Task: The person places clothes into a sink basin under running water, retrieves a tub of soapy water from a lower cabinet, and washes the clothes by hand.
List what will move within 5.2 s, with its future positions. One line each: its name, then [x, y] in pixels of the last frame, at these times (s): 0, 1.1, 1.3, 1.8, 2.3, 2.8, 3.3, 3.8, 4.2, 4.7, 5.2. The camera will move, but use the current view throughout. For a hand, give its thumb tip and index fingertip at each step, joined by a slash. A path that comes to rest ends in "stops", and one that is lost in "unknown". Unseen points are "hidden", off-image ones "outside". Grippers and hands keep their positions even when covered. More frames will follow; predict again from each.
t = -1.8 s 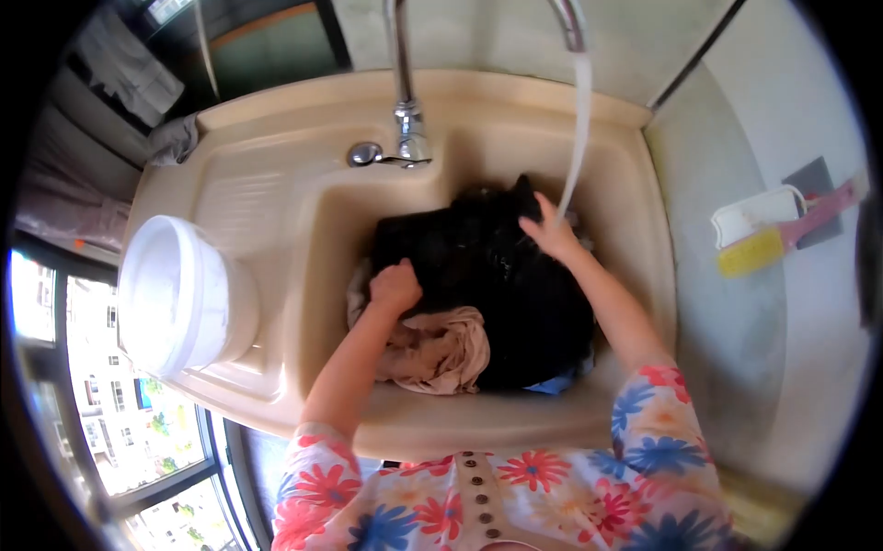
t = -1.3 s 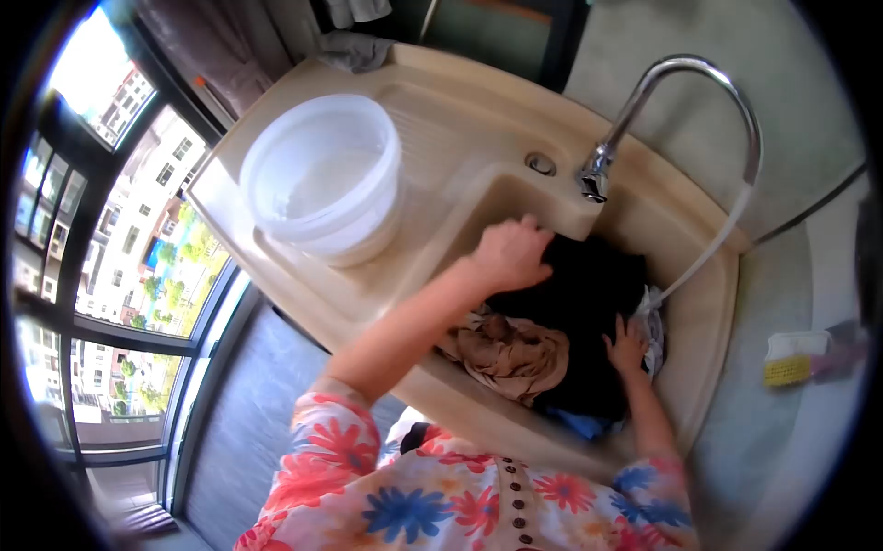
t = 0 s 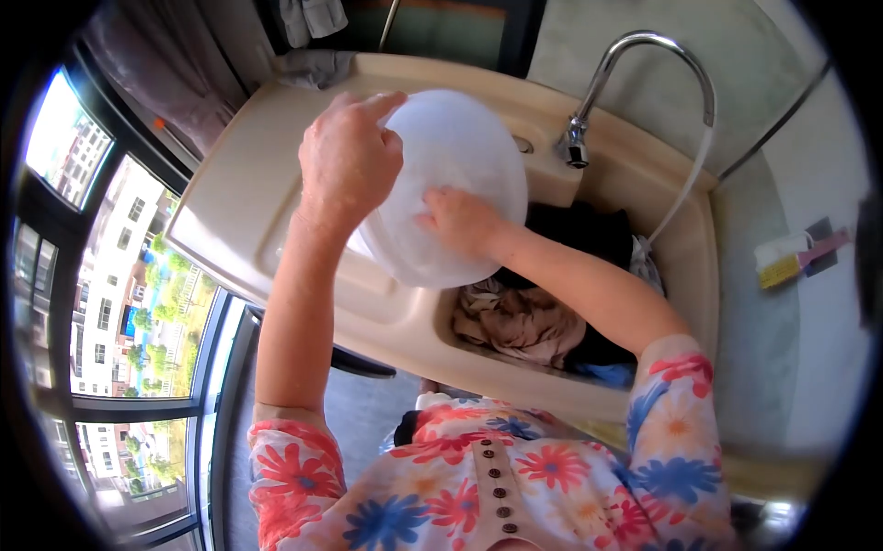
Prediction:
white plastic tub: [444, 179] [314, 172] [333, 177] stops
black garment: [579, 234] [579, 234] [579, 234] [579, 234] [622, 258] [622, 272] [631, 260] [632, 254] [619, 246] stops
light gray garment: [644, 262] [644, 262] [644, 262] [644, 262] [644, 262] [644, 262] [644, 262] [644, 262] [642, 275] [679, 252] [651, 273]
handful of white detergent powder: hidden [648, 284] [663, 288] [595, 236] [669, 300] [664, 326] [689, 319] [687, 303] [681, 309] [699, 307] [687, 309]
left hand: [379, 132]/[399, 100] [238, 154]/[240, 138] [240, 134]/[231, 115] [539, 309]/[547, 271] [598, 344]/[619, 339] [588, 268]/[593, 258] [616, 327]/[615, 321] [596, 317]/[600, 309] [629, 318]/[632, 308] [682, 227]/[684, 222] [628, 293]/[634, 285]
right hand: [423, 223]/[430, 205] [638, 282]/[635, 282] [652, 282]/[649, 281] [585, 227]/[581, 230] [661, 293]/[656, 292] [661, 324]/[656, 322] [683, 314]/[679, 313] [683, 298]/[677, 297] [678, 302]/[673, 301] [699, 298]/[694, 294] [686, 297]/[681, 295]

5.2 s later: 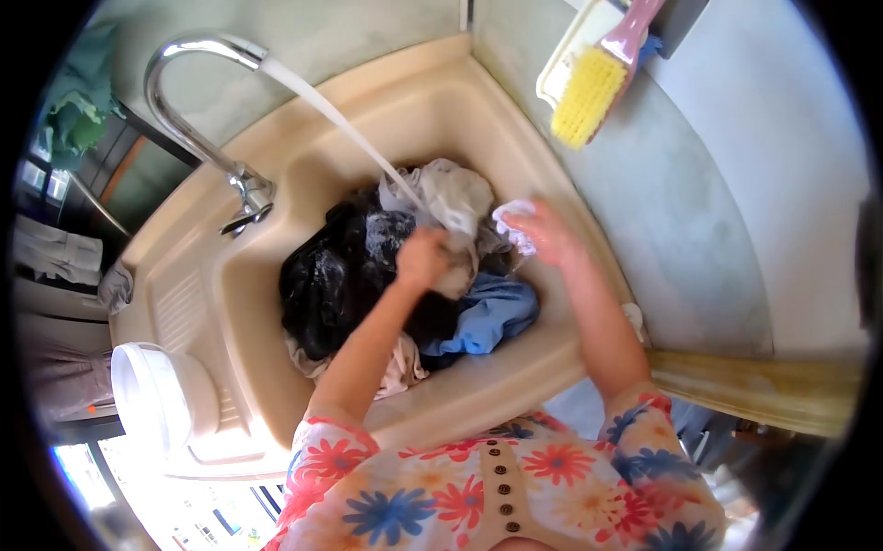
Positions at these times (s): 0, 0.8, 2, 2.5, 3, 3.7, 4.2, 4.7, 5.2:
black garment: [338, 273] [338, 273] [338, 273] [323, 295] [307, 296] [305, 304] [248, 343] stops
tan garment: [396, 365] [396, 365] [396, 365] [396, 365] [396, 365] [396, 365] [341, 375] [342, 348] [309, 352]
blue garment: [486, 314] [456, 294] [469, 304] [474, 336] stops
light gray garment: [448, 214] [450, 289] stops
handful of white detergent powder: [515, 226] [514, 236] [504, 228] [410, 246] [414, 236] [352, 279] [348, 275] [328, 286] [345, 267]
left hand: [442, 253]/[446, 237] [418, 262]/[423, 248] [465, 265]/[479, 239] [292, 316]/[286, 292] [364, 263]/[352, 239] [284, 309]/[285, 296] [351, 327]/[353, 314] [354, 322]/[335, 288] [287, 304]/[282, 287]
right hand: [500, 216]/[495, 215] [503, 224]/[498, 226] [491, 213]/[479, 215] [395, 245]/[392, 249] [396, 223]/[394, 232] [339, 283]/[344, 290] [332, 269]/[334, 276] [316, 287]/[316, 287] [327, 265]/[328, 267]

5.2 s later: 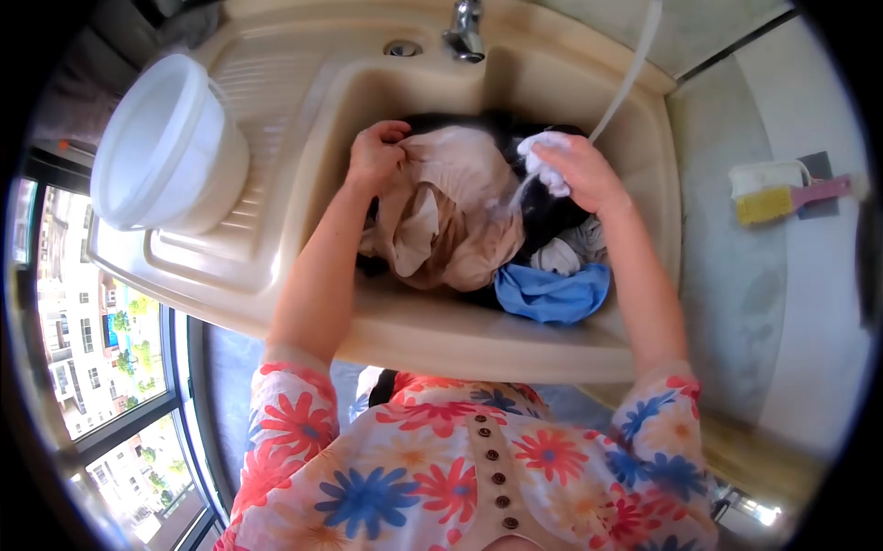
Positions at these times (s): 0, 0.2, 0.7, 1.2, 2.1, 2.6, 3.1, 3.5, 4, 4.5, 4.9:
black garment: [510, 138] [510, 138] [449, 192] [475, 226] [481, 229] [489, 209] [498, 227] [531, 168] stops
tan garment: [448, 207] [476, 222] [483, 284] [483, 284] [483, 284] [483, 284] [483, 284] [565, 263] [460, 222] stops
handful of white detergent powder: [545, 161] [547, 168] [471, 118] [467, 155] [411, 160] [538, 185] [579, 155] [592, 188] [588, 195] [574, 179] [580, 175]
left hand: [407, 150]/[412, 132] [467, 220]/[463, 179] [423, 194]/[409, 161] [469, 216]/[449, 190] [455, 258]/[445, 241] [451, 223]/[449, 194] [499, 199]/[503, 181] [550, 280]/[564, 253] [392, 187]/[398, 182] [448, 140]/[469, 130] outside
right hand: [533, 147]/[524, 149] [534, 156]/[525, 160] [456, 110]/[446, 113] [439, 128]/[430, 131] [398, 148]/[394, 152] [530, 174]/[522, 176] [584, 127]/[579, 131] [590, 160]/[588, 162] [577, 167]/[570, 170] [578, 147]/[569, 150] [587, 145]/[580, 148]

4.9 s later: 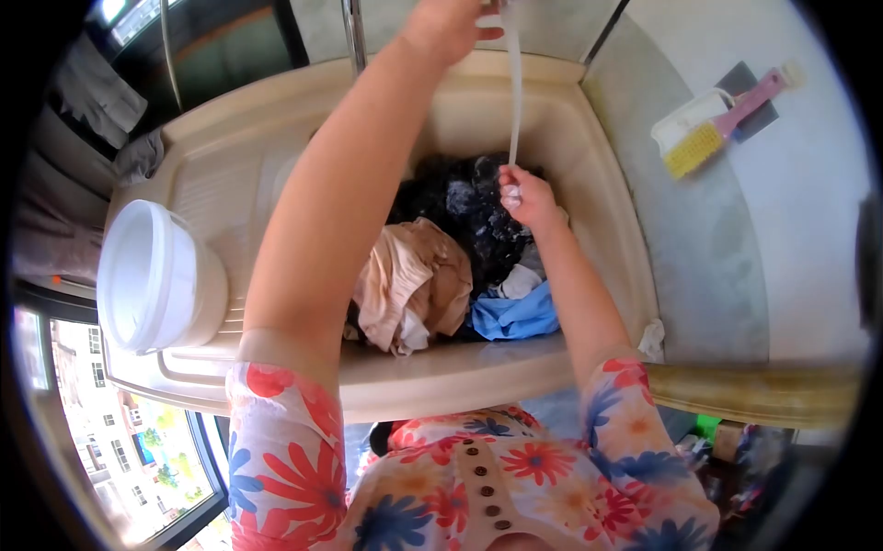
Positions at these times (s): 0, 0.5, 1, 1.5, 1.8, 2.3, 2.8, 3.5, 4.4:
tan garment: [414, 280] [414, 280] [404, 304] [405, 287] [413, 289] [411, 290] [430, 276] [411, 282] [419, 278]
chrome faucet spout: [353, 28] [357, 45] [349, 57] stops
left hand: outside [354, 19]/[372, 23] [395, 244]/[401, 239] [432, 261]/[430, 258] [413, 293]/[417, 267] [417, 293]/[410, 247] [422, 251]/[429, 232] [402, 278]/[401, 256] [377, 219]/[407, 216]
right hand: [509, 166]/[504, 170] [411, 239]/[406, 248] [398, 247]/[394, 254] [398, 259]/[398, 251] [389, 269]/[382, 249] [439, 256]/[441, 244] [402, 269]/[403, 251] [394, 248]/[393, 243] [385, 230]/[378, 225]

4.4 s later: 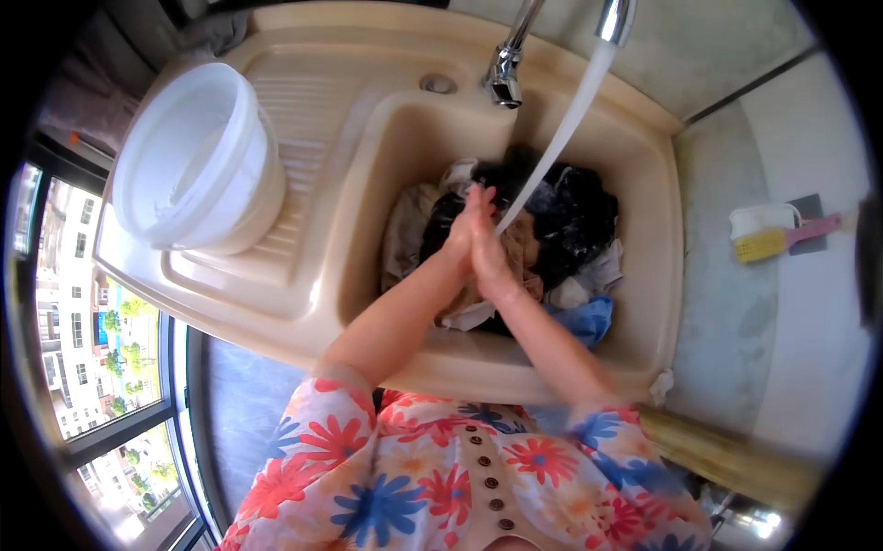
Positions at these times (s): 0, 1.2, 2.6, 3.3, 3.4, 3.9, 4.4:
black garment: [552, 209] [552, 209] [552, 209] [496, 191] [499, 183] [458, 224] [458, 224]
tan garment: [499, 262] [485, 270] [511, 268] [501, 292] stops
dark gray garment: hidden hidden [574, 205] [572, 194] [564, 209] [562, 244] [532, 235]
left hand: [472, 188]/[493, 196] [490, 239]/[492, 213] [523, 264]/[542, 232] [554, 226]/[560, 205] [559, 212]/[561, 181] [555, 247]/[547, 209] [513, 268]/[523, 249]
right hand: [488, 204]/[471, 194] [490, 212]/[478, 216] [667, 10]/[668, 14] [568, 210]/[574, 202] [576, 198]/[581, 187] [575, 246]/[591, 222] [540, 282]/[551, 245]

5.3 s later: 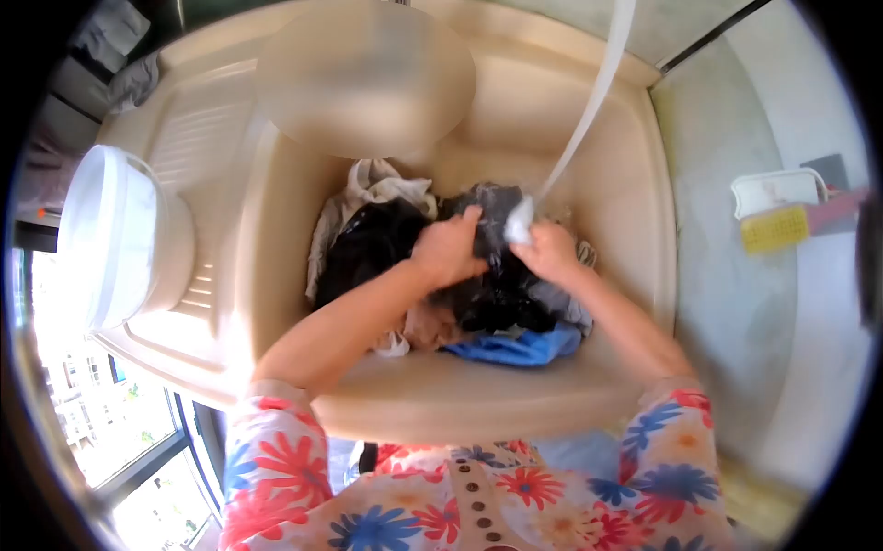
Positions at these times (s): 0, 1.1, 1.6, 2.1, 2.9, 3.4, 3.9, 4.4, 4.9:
black garment: [370, 245] [390, 218] [407, 232] [357, 244] [345, 235] [327, 242] [320, 249] [326, 241] [333, 236]
tan garment: [425, 326] [425, 326] [425, 326] [398, 312] [369, 326] [373, 328] [371, 336] [374, 333] [374, 325]
dark gray garment: [494, 248] [485, 171] [489, 181] stops
left hand: [485, 264]/[472, 213] [405, 272]/[405, 225] [347, 264]/[341, 244] [412, 296]/[403, 280] [378, 302]/[378, 285] [382, 304]/[386, 284] [387, 307]/[385, 287] stops
right hand: [510, 244]/[517, 232] [473, 222]/[469, 187] [537, 200]/[536, 172] [504, 252]/[503, 246] [462, 288]/[471, 287] [461, 262]/[455, 248] unknown

